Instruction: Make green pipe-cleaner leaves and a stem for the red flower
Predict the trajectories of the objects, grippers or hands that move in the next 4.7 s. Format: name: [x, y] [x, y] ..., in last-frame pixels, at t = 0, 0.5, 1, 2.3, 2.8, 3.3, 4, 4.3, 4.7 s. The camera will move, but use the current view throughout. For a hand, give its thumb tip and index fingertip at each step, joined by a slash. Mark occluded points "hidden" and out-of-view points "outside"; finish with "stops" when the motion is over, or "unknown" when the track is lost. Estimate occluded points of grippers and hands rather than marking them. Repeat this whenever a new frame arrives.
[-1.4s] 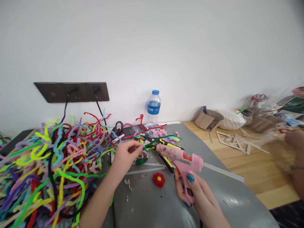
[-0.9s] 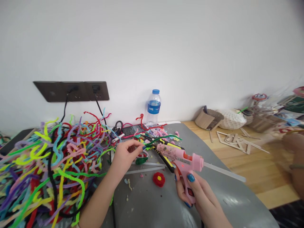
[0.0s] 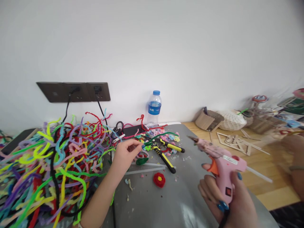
pink hot glue gun: [223, 163] [208, 163] stops
dark green pipe cleaner: [156, 137] [153, 135] [149, 134] [148, 140] [147, 140] stops
right hand: [231, 167]/[206, 171] [208, 162]/[201, 160] [207, 184]/[214, 202] [157, 137]/[156, 139] stops

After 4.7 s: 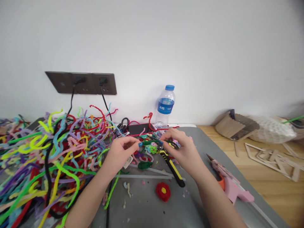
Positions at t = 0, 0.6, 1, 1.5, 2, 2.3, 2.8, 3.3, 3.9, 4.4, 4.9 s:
right hand: [164, 141]/[162, 145] [163, 143]/[161, 146] [161, 143]/[161, 149] [155, 145]/[154, 148] [147, 146]/[150, 148] stops

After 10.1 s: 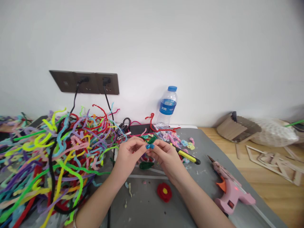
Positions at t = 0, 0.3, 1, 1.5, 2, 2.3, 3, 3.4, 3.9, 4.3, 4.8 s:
dark green pipe cleaner: [152, 140] [152, 140] [150, 141] [150, 141] [149, 142] [149, 146] [146, 145] [150, 144] [149, 141] [149, 140] [149, 137]
left hand: [147, 145]/[148, 150] [148, 146]/[151, 146] [152, 147]/[150, 147] [152, 147]/[152, 147] [154, 148]/[154, 148] [154, 148]/[150, 151] [153, 145]/[146, 151] [151, 146]/[149, 148] [151, 144]/[149, 147] [146, 139]/[147, 143] [146, 139]/[147, 144]

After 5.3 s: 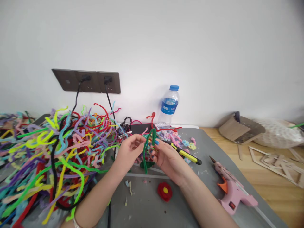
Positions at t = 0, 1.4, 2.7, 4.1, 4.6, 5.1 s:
pink hot glue gun: [234, 187] [234, 187] [234, 187] [234, 187] [237, 190] [261, 185]
left hand: [149, 144]/[147, 144] [140, 140]/[144, 141] [140, 141]/[143, 143] [137, 141]/[140, 145] [139, 142]/[142, 146] [140, 142]/[142, 146]
right hand: [153, 141]/[152, 142] [157, 138]/[156, 144] [156, 142]/[158, 143] [176, 142]/[174, 142] [220, 200]/[217, 200] [251, 207]/[253, 201]

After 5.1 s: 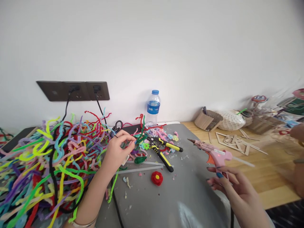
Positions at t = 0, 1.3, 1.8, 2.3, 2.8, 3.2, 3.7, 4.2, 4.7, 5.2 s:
pink hot glue gun: [218, 156] [177, 160] [179, 159] [181, 159] [183, 159] [213, 150] [202, 159] [198, 159] stops
dark green pipe cleaner: [142, 136] [146, 141] [146, 140] [146, 141] [146, 141] [144, 139] [141, 136] [140, 136] [145, 146] [147, 150]
left hand: [132, 141]/[135, 143] [135, 144]/[139, 147] [136, 144]/[139, 147] [135, 144]/[139, 147] [134, 144]/[138, 147] [134, 143]/[137, 146] [132, 142]/[135, 143] [133, 141]/[134, 141] [137, 149]/[139, 151] [139, 152]/[140, 154]
right hand: [214, 172]/[217, 170] [174, 169]/[169, 183] [175, 170]/[172, 187] [177, 168]/[174, 184] [179, 170]/[184, 190] [208, 154]/[212, 171] [199, 165]/[197, 173] [198, 152]/[208, 163] [159, 131]/[149, 132] [156, 136]/[152, 139]

